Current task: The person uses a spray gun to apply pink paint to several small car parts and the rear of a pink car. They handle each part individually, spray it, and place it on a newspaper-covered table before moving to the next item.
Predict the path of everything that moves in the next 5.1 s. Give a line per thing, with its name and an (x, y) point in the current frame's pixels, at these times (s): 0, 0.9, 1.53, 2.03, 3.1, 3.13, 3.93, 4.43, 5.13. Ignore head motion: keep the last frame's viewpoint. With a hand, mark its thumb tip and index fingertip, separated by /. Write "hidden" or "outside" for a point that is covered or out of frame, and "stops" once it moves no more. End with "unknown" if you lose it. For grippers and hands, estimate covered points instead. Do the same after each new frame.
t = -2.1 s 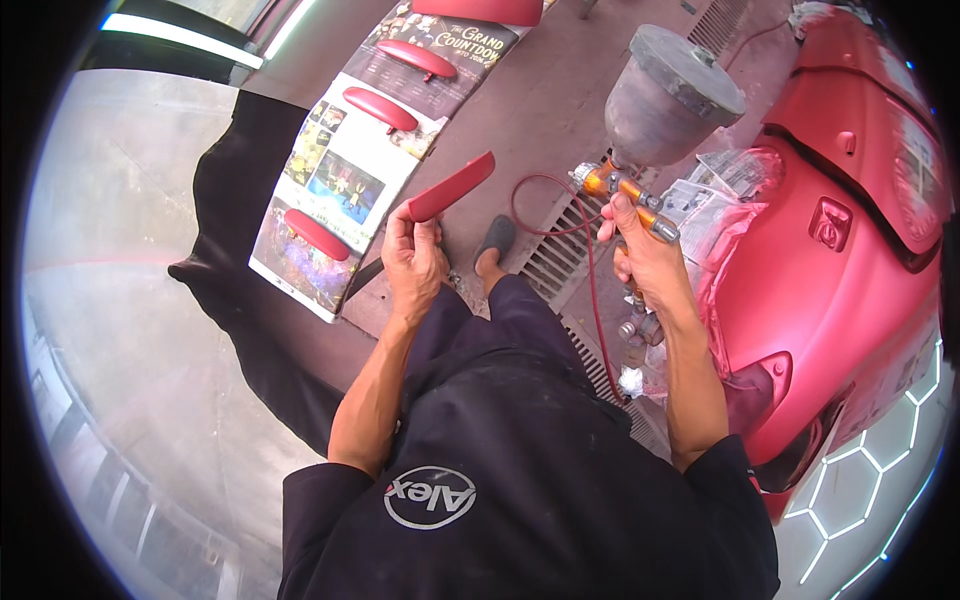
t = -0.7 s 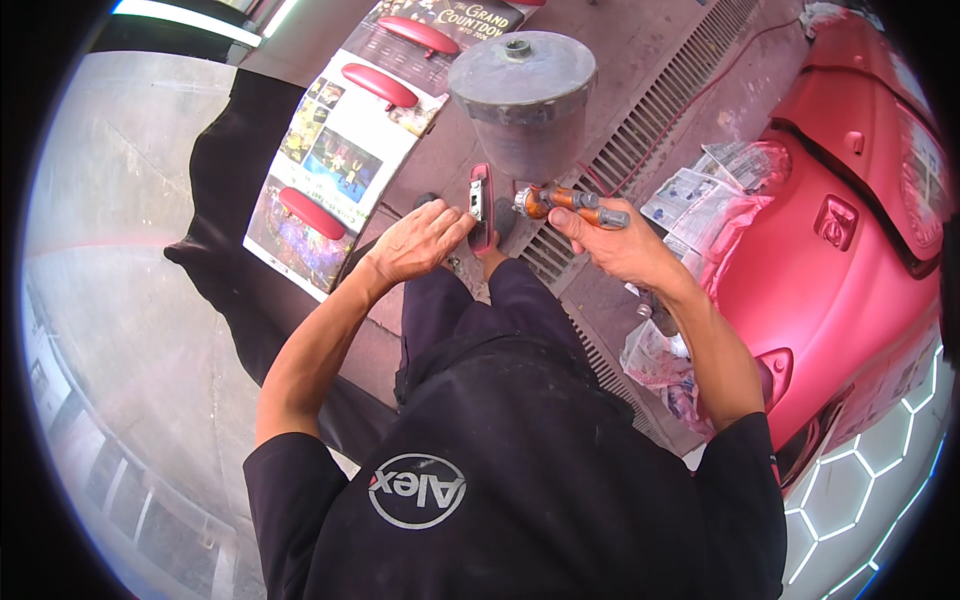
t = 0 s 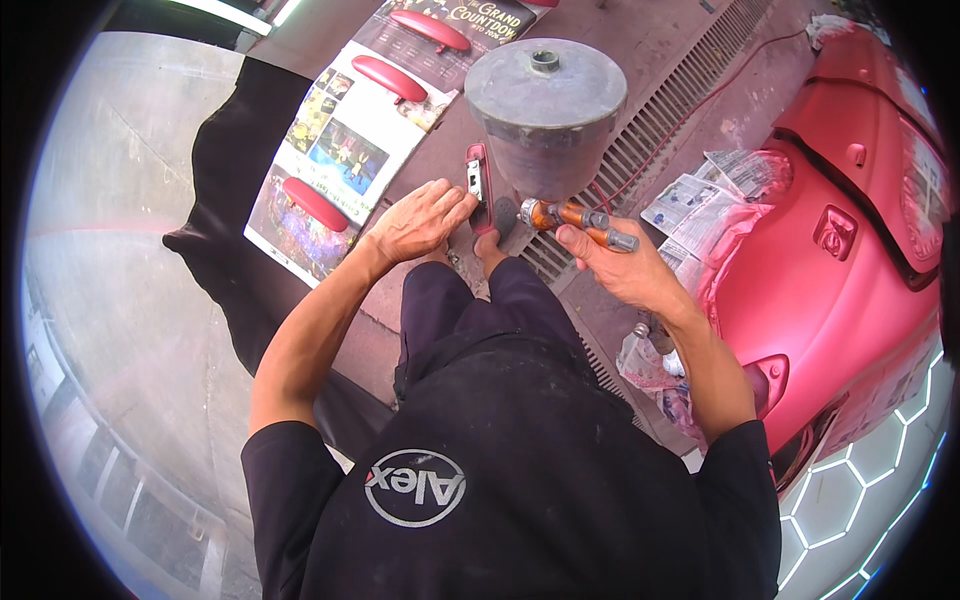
orange spray gun with gray cup: (555, 180) (612, 129) (594, 130) (610, 150) (592, 185) (582, 189) (632, 192) (605, 177) (595, 157)
pink car door handle: (478, 187) (434, 194) (392, 179) (401, 172) (414, 191) (416, 190) (349, 131) stops
left hand: (454, 221)/(471, 197) (397, 217)/(402, 200) (354, 217)/(364, 214) (368, 209)/(375, 206) (379, 214)/(388, 208) (380, 210)/(389, 206) (330, 125)/(335, 133) (336, 117)/(335, 124) (281, 186)/(280, 182)
right hand: (561, 231)/(551, 221) (598, 175)/(580, 196) (578, 186)/(558, 207) (576, 209)/(566, 201) (566, 244)/(555, 246) (559, 248)/(549, 249) (602, 229)/(588, 228) (573, 217)/(564, 217) (562, 203)/(557, 204)

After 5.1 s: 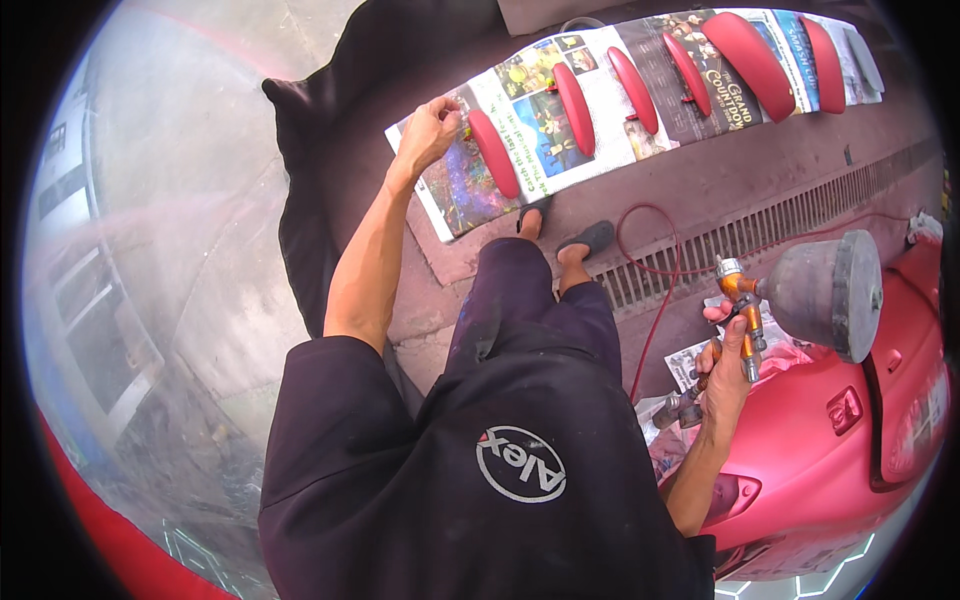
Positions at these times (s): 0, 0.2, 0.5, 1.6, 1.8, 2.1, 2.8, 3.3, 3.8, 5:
orange spray gun with gray cup: (774, 297) (771, 292) (766, 296) (788, 328) (775, 337) (790, 333) (774, 360) (759, 341) (764, 340) (734, 330)
pink car door handle: (494, 153) (493, 154) (499, 152) (699, 210) (712, 217) (726, 233) (732, 253) (705, 253) (701, 258) (682, 274)
left hand: (459, 111)/(455, 104) (469, 143)/(468, 127) (468, 133)/(466, 130) (651, 208)/(651, 206) (666, 214)/(665, 209) (677, 229)/(675, 215) (690, 247)/(686, 232) (674, 249)/(670, 233) (658, 258)/(668, 243) (626, 274)/(651, 265)
right hand: (740, 316)/(723, 304) (738, 314)/(721, 302) (733, 316)/(712, 306) (756, 337)/(738, 327) (748, 355)/(723, 339) (759, 350)/(733, 346) (750, 377)/(728, 364) (732, 367)/(719, 352) (735, 366)/(724, 349) (714, 369)/(699, 349)

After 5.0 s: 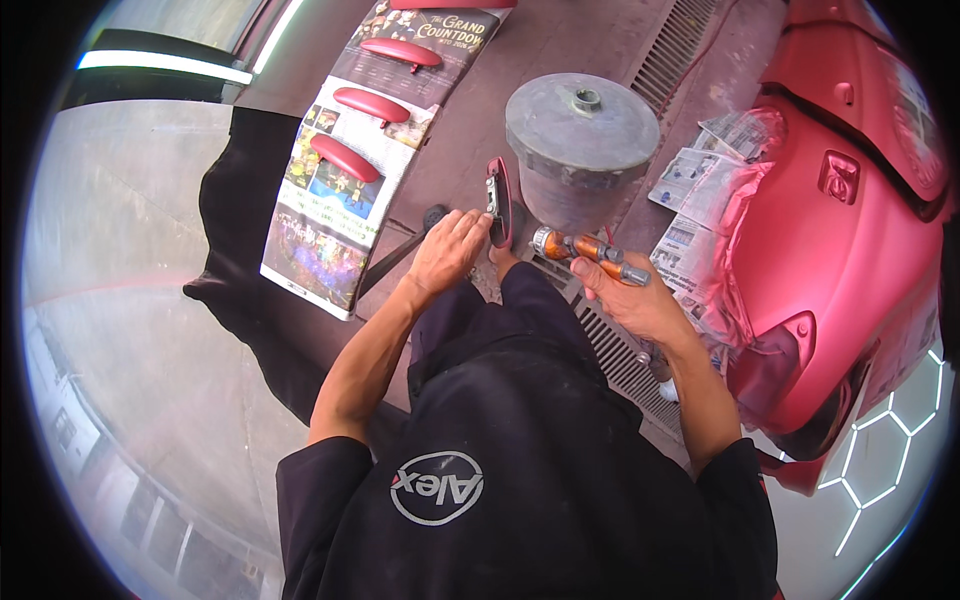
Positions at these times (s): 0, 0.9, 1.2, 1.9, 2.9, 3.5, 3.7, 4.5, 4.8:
orange spray gun with gray cup: (578, 207) (551, 154) (544, 165) (579, 118) (559, 156) (634, 196) (641, 182) (615, 155) (567, 152)
pink car door handle: (499, 202) (489, 209) (488, 199) (487, 201) (483, 164) (467, 161) (465, 168) (418, 193) (358, 218)
left hand: (478, 241)/(487, 217) (466, 251)/(484, 227) (468, 241)/(486, 219) (464, 237)/(478, 213) (467, 188)/(468, 187) (434, 195)/(440, 192) (430, 198)/(438, 191) (404, 208)/(410, 198) (359, 232)/(365, 219)
right hand: (574, 260)/(568, 252) (554, 201)/(550, 197) (551, 215)/(547, 211) (569, 165)/(566, 172) (544, 213)/(533, 205) (609, 251)/(588, 252) (615, 243)/(601, 238) (592, 214)/(584, 232) (547, 215)/(538, 219)

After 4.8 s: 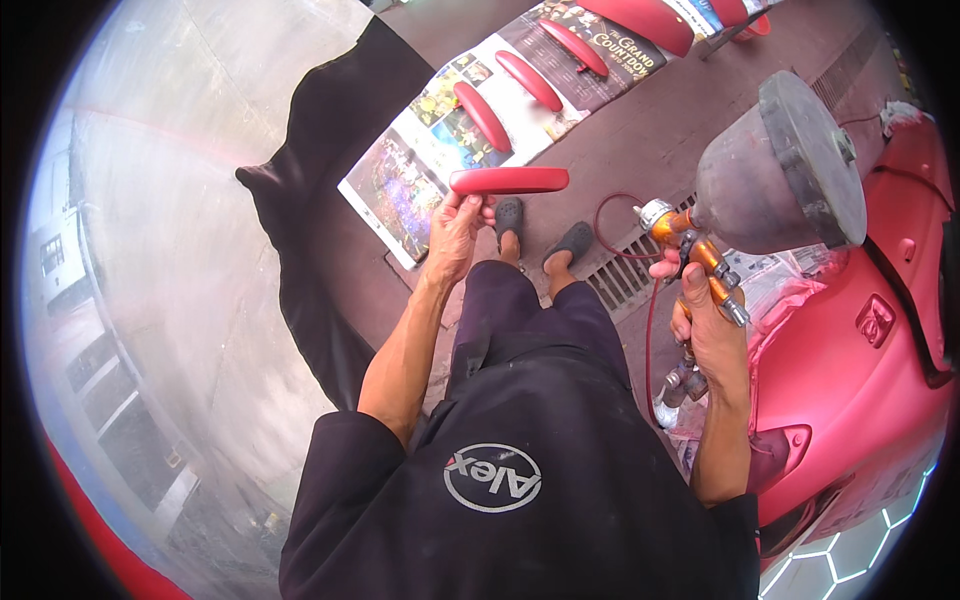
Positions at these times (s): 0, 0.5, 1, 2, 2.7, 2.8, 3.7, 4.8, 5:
orange spray gun with gray cup: (723, 217) (697, 206) (696, 212) (768, 199) (829, 198) (836, 194) (879, 133) outside outside
pink car door handle: (509, 181) (432, 177) (434, 175) stops
left hand: (476, 193)/(484, 184) (406, 171)/(416, 171) (408, 168)/(407, 167) (425, 160)/(428, 162) (621, 140)/(626, 135) (666, 121)/(664, 122) (743, 55)/(733, 53) (707, 107)/(701, 109) (698, 107)/(694, 108)
right hand: (694, 262)/(669, 259) (671, 246)/(658, 248) (665, 242)/(652, 246) (748, 213)/(726, 215) (819, 203)/(798, 203) (826, 197)/(806, 198) (870, 123)/(855, 127) outside outside

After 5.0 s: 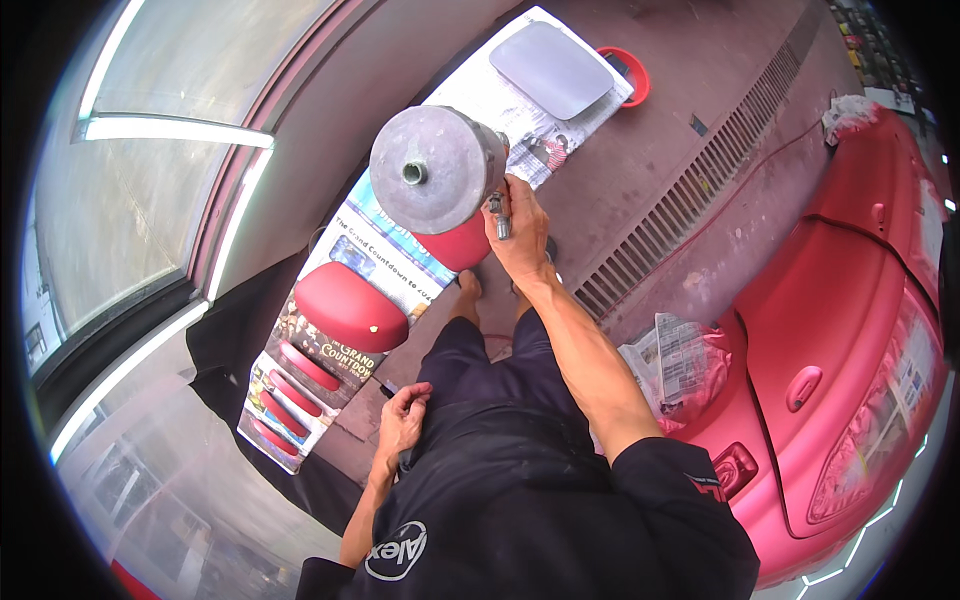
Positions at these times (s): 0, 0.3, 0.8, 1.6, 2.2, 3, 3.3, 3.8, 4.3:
orange spray gun with gray cup: (453, 180) (531, 226) (649, 216) (716, 139) (721, 24) outside (654, 5) outside outside
left hand: (419, 399)/(426, 386) (417, 397)/(426, 384) (424, 394)/(432, 380) (495, 395)/(491, 394) (556, 321)/(559, 314) (731, 296)/(719, 292) (740, 267)/(729, 263) (734, 258)/(726, 252) (705, 274)/(699, 270)
right hand: (491, 202)/(505, 179) (539, 237)/(557, 218) (600, 230)/(605, 223) (701, 170)/(681, 173) (730, 53)/(712, 68) outside/(626, 3) (688, 26)/(676, 37) outside outside

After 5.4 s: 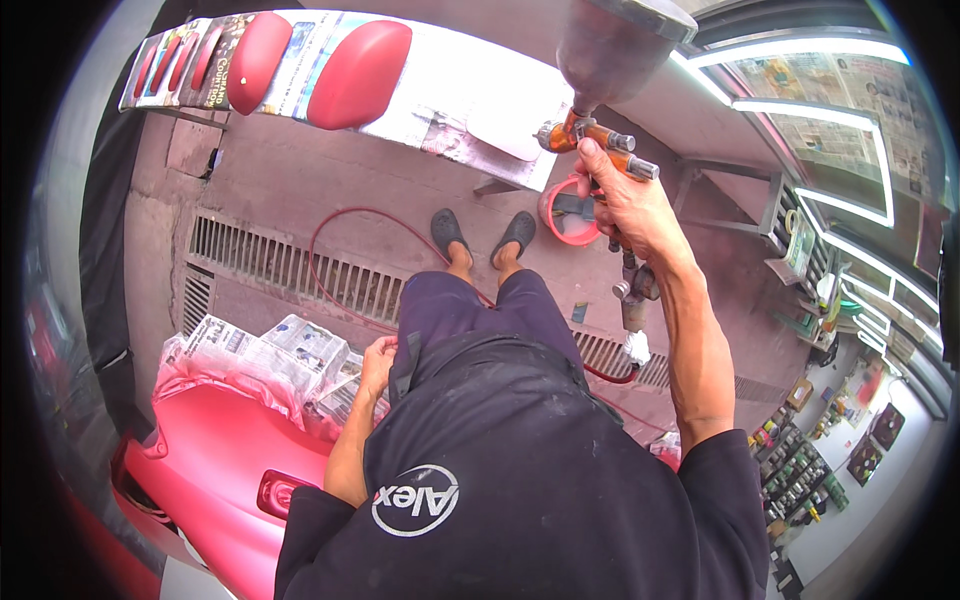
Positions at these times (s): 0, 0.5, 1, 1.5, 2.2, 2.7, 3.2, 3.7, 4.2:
orange spray gun with gray cup: (597, 97) (661, 112) (622, 154) (689, 114) (612, 26) (582, 11) (604, 19) (601, 15) (611, 30)
left hand: (394, 348)/(400, 340) (386, 347)/(392, 337) (384, 342)/(391, 331) (379, 351)/(383, 339) (461, 393)/(458, 380) (473, 395)/(473, 384) (464, 408)/(463, 395) (468, 412)/(467, 393) (449, 405)/(450, 386)
right hand: (587, 141)/(585, 174) (635, 149)/(629, 172) (598, 202)/(587, 201) (677, 149)/(665, 147) (634, 48)/(614, 44) (605, 30)/(583, 29) (626, 39)/(602, 42) (624, 34)/(597, 37) (630, 52)/(609, 54)

